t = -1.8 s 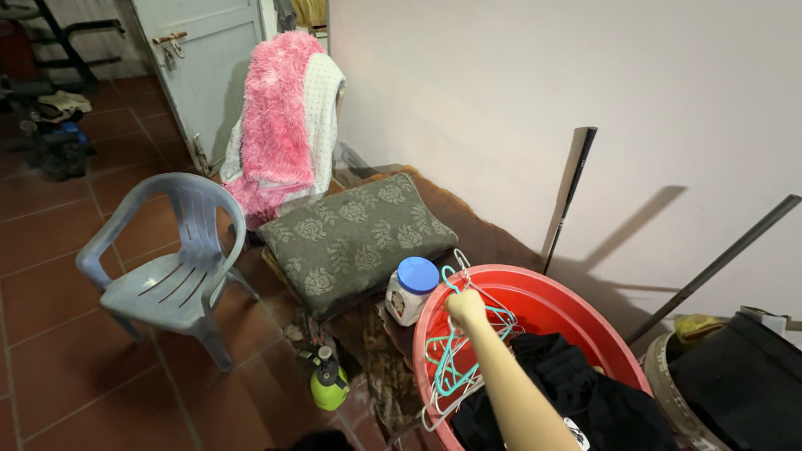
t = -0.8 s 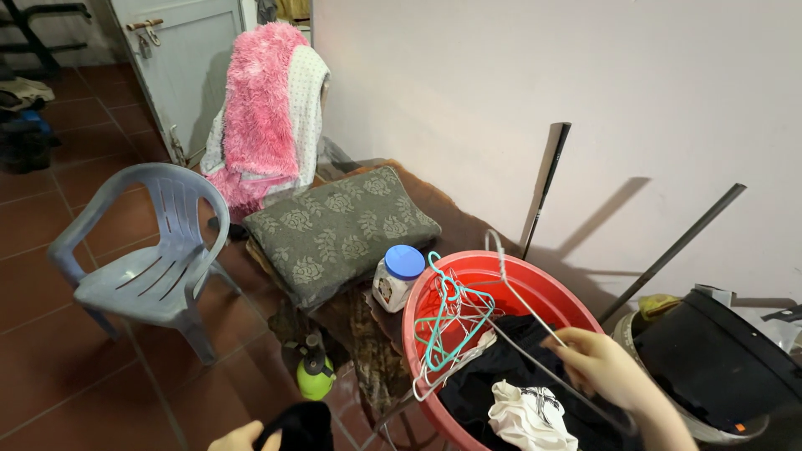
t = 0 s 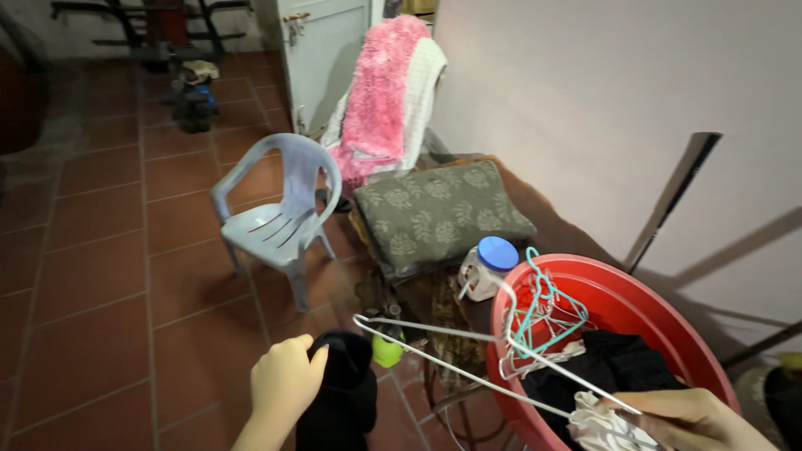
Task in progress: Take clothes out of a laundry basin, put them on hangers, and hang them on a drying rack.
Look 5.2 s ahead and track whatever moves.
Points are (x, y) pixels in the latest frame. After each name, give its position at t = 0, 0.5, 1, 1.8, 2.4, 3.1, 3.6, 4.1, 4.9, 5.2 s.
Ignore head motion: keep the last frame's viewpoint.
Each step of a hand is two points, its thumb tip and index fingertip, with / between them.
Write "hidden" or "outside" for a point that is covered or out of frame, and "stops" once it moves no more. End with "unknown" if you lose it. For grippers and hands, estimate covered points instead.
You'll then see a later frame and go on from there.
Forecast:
white wire hanger: (508, 347) (446, 364) (386, 361) (366, 332) (343, 330) (328, 351) (246, 379) (214, 401) (224, 407) (224, 399)
black T-shirt: (341, 395) (295, 408) (321, 406) (332, 380) (324, 390) (314, 405) (316, 401) (315, 402) (325, 403) (329, 402)
left hand: (322, 348)/(308, 371) (286, 357)/(270, 377) (312, 353)/(287, 370) (355, 335)/(318, 309) (334, 333)/(310, 343) (322, 360)/(290, 370) (235, 397)/(236, 394) (215, 412)/(203, 430) (225, 416)/(203, 443) (235, 394)/(217, 447)
right hand: (633, 421)/(592, 416) (581, 411)/(545, 407) (502, 403)/(477, 401) (457, 399)/(439, 396) (469, 350)/(477, 376) (351, 372)/(372, 365) (410, 337)/(409, 338) (427, 328)/(439, 332) (431, 326)/(445, 324) (433, 328)/(451, 327)

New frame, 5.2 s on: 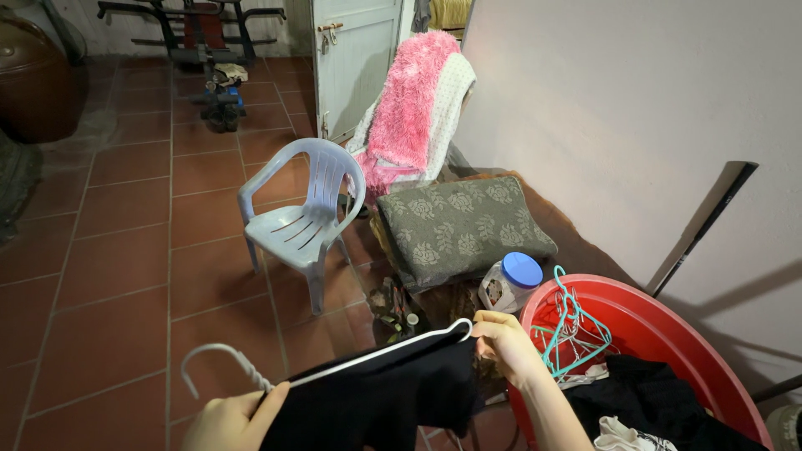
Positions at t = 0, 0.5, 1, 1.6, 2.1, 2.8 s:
white wire hanger: (272, 390) (280, 408) (341, 392) (308, 395) (253, 371) (223, 290)
black T-shirt: (370, 401) (378, 405) (383, 404) (352, 409) (277, 431) (224, 356)
left hand: (282, 385)/(263, 436) (297, 410)/(277, 446) (350, 393)/(322, 424) (321, 394)/(277, 428) (213, 414)/(159, 437) (109, 365)/(84, 381)
right hand: (470, 336)/(489, 336) (474, 330)/(489, 335) (412, 367)/(419, 373) (411, 366)/(407, 333) (372, 361)/(386, 365) (338, 284)/(352, 294)

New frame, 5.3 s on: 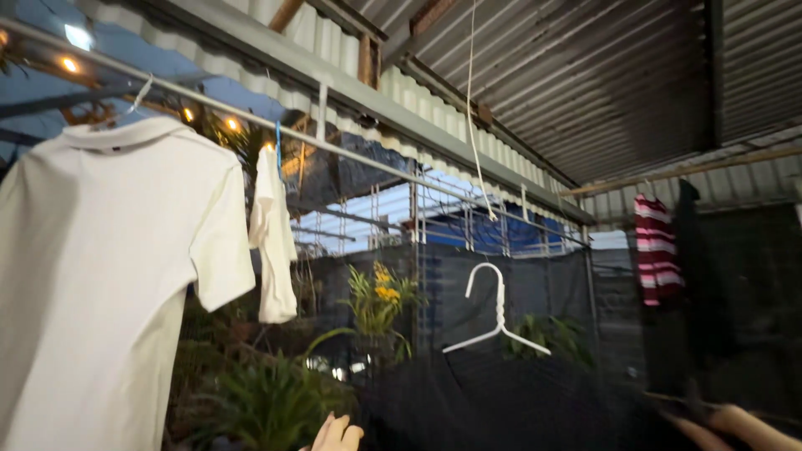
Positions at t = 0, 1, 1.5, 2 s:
white wire hanger: (500, 330) (380, 186) (374, 176) (370, 186)
black T-shirt: (495, 407) (389, 267) (375, 251) (373, 257)
left hand: (371, 443)/(363, 438) (339, 315)/(324, 293) (311, 297)/(305, 294) (311, 304)/(304, 306)
right hand: (654, 401)/(682, 431) (421, 205)/(432, 211) (407, 193)/(415, 200) (402, 200)/(414, 203)

